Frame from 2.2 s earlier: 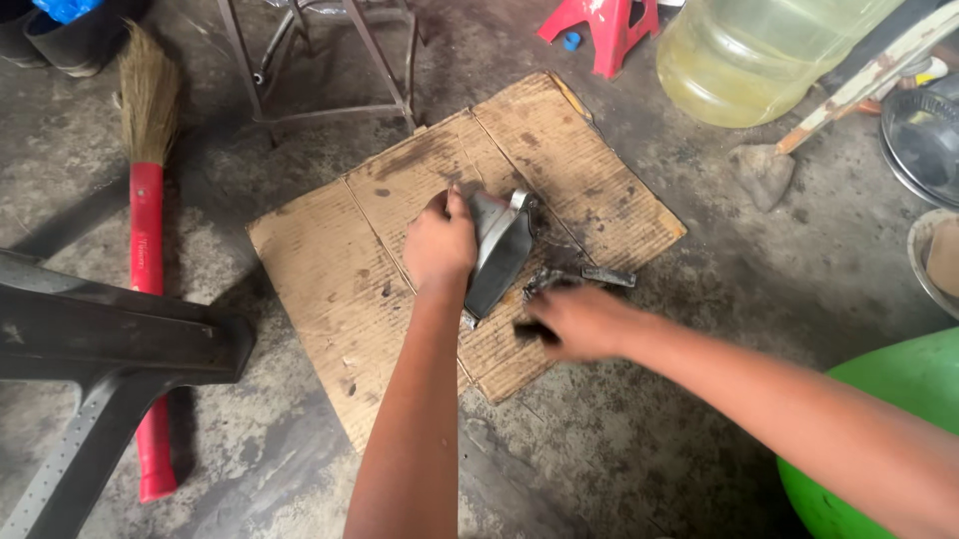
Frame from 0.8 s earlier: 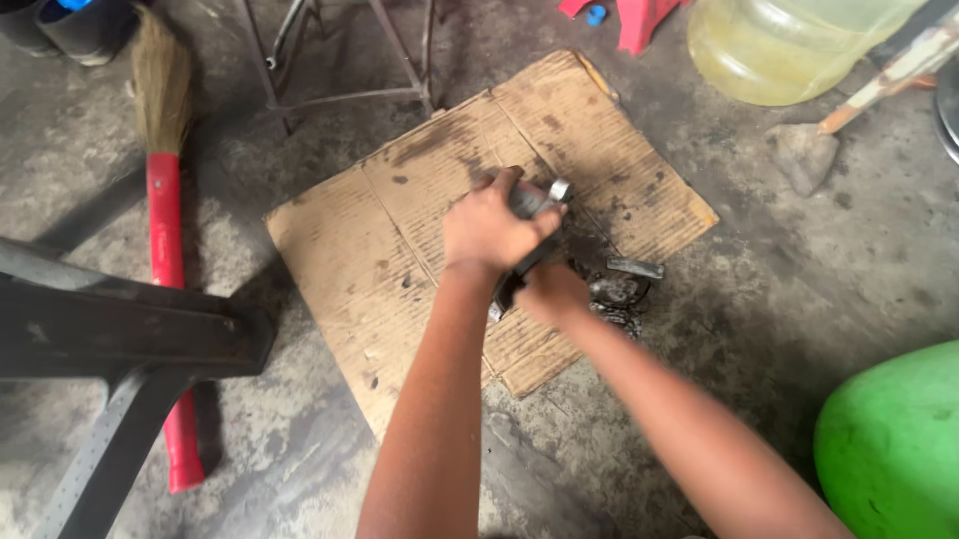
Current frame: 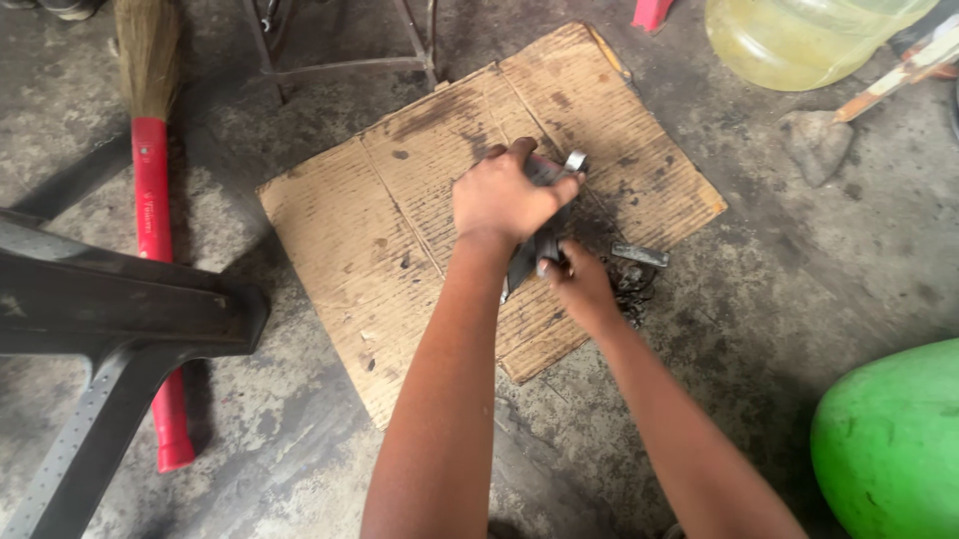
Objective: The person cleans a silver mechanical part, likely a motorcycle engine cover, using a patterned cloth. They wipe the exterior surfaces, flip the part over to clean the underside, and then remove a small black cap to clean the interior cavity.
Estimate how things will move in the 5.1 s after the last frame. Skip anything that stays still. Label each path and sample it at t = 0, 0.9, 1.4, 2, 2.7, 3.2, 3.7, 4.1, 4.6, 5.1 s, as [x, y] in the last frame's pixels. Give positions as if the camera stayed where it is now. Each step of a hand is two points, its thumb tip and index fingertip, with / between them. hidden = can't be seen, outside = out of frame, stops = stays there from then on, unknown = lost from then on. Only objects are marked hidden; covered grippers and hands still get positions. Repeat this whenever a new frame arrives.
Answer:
small dark scrubbing rag: [551, 255] [567, 252] [584, 242] [523, 262] [518, 274] [511, 265] [533, 255] [527, 258] [548, 233] [514, 262]
right hand: [541, 265]/[544, 259] [580, 254]/[570, 243] [574, 242]/[577, 232] [536, 277]/[526, 274] [541, 308]/[527, 292] [527, 286]/[518, 274] [544, 293]/[528, 273] [546, 287]/[533, 270] [556, 262]/[530, 255] [548, 277]/[539, 266]

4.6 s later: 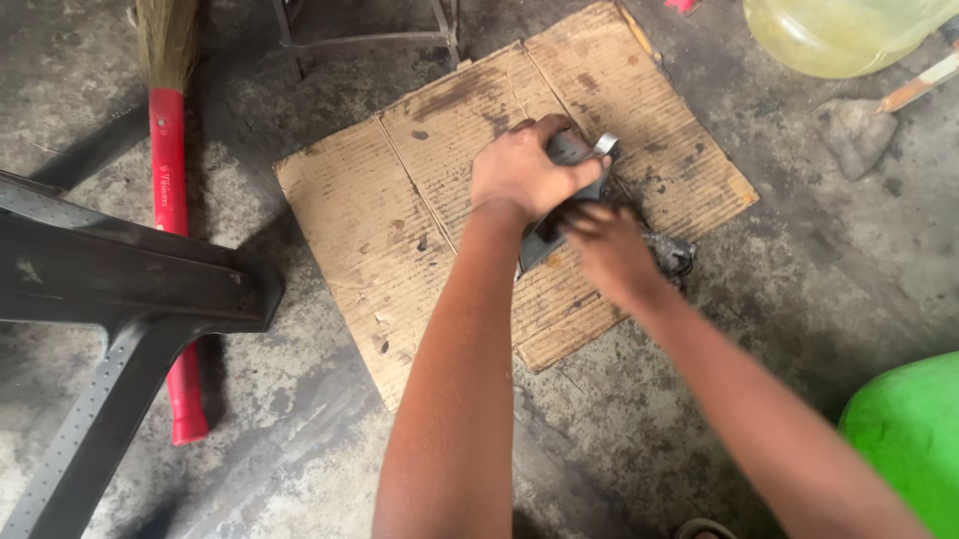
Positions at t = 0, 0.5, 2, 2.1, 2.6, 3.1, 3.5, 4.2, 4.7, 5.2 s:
silver metal engine cover: [566, 192] [567, 199] [567, 191] [574, 196] [569, 191] [588, 197] [581, 201] [584, 199] stops
small dark scrubbing rag: [569, 219] [533, 248] [527, 248] [570, 226] [533, 244] [571, 234] [545, 263] [548, 261] [572, 237] [599, 231]
left hand: [603, 165]/[564, 128] [614, 168]/[575, 126] [612, 163]/[573, 134] [610, 163]/[573, 138] [610, 163]/[577, 135] [625, 178]/[600, 139] [635, 173]/[606, 130] [639, 171]/[610, 130] [635, 170]/[603, 128] [632, 166]/[603, 128]
right hand: [576, 249]/[550, 241] [568, 263]/[559, 252] [552, 285]/[538, 246] [565, 280]/[544, 257] [565, 262]/[544, 243] [569, 276]/[541, 247] [561, 286]/[545, 255] [557, 288]/[545, 257] [571, 290]/[569, 243] [588, 263]/[573, 236]

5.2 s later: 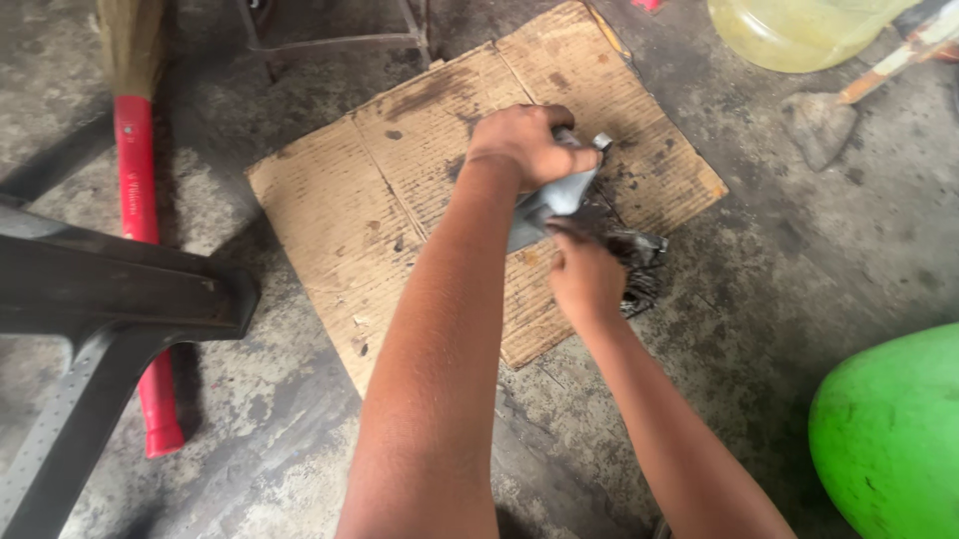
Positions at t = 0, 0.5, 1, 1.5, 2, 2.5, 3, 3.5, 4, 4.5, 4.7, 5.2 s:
silver metal engine cover: [556, 187] [555, 189] [554, 188] [566, 178] [569, 181] [561, 190] [556, 188] [557, 187] [555, 180] [567, 179] [550, 179] [571, 172]
small dark scrubbing rag: [571, 225] [524, 245] [525, 238] [534, 209] [542, 204] [533, 216] [517, 226] [509, 236] [525, 215] [542, 208] [557, 196] [539, 200]
right hand: [561, 257]/[545, 231] [525, 277]/[513, 252] [512, 267]/[515, 240] [518, 227]/[529, 210] [508, 228]/[512, 223] [506, 234]/[508, 234] [504, 244]/[505, 244] [501, 243]/[508, 243] [518, 224]/[520, 224] [523, 235]/[525, 228] stops

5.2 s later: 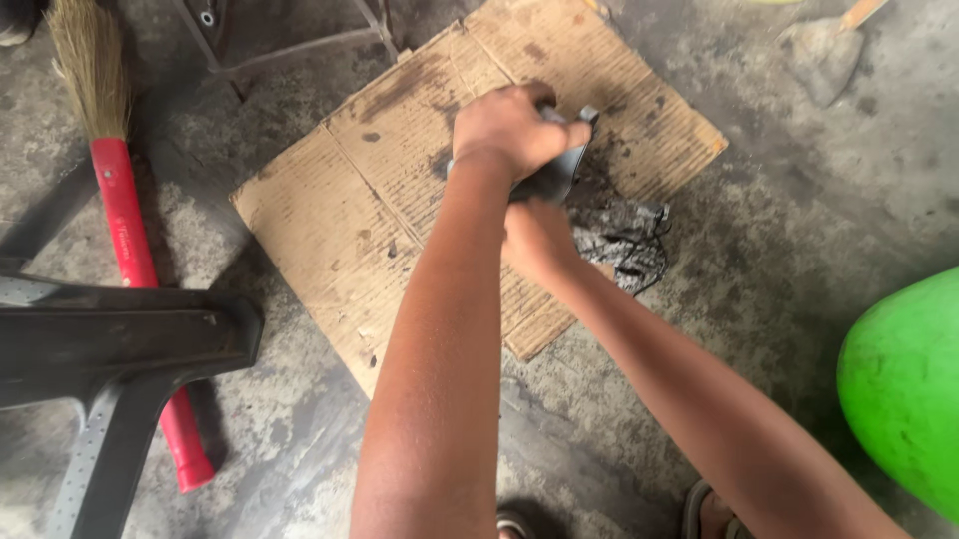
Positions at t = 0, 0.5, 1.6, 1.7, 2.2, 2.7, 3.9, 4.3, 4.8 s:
silver metal engine cover: [548, 168] [550, 168] [544, 180] [542, 181] [534, 184] [534, 190] [527, 190] [540, 177] [543, 169]
small dark scrubbing rag: [524, 196] [532, 195] [529, 223] [524, 224] [502, 228] [528, 207] [552, 193] [557, 209] [553, 191]
left hand: [582, 136]/[550, 100] [581, 142]/[546, 109] [579, 140]/[545, 107] [581, 140]/[547, 107] [561, 153]/[528, 115] [557, 167]/[528, 124] [560, 155]/[522, 111] [573, 133]/[539, 108] [574, 129]/[538, 112]
right hand: [511, 232]/[515, 233] [512, 228]/[507, 228] [482, 246]/[488, 240] [481, 253]/[483, 247] [510, 251]/[506, 249] [514, 243]/[509, 235] [545, 222]/[545, 210] [542, 233]/[553, 228] [541, 223]/[547, 216]

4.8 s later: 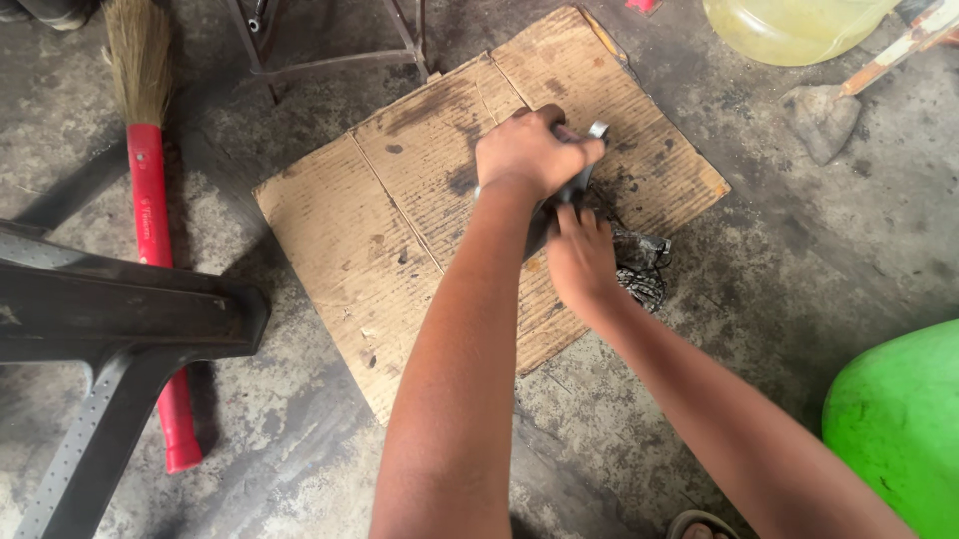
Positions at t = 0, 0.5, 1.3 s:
right hand: [553, 236]/[559, 230] [546, 236]/[545, 213] [555, 242]/[549, 238]

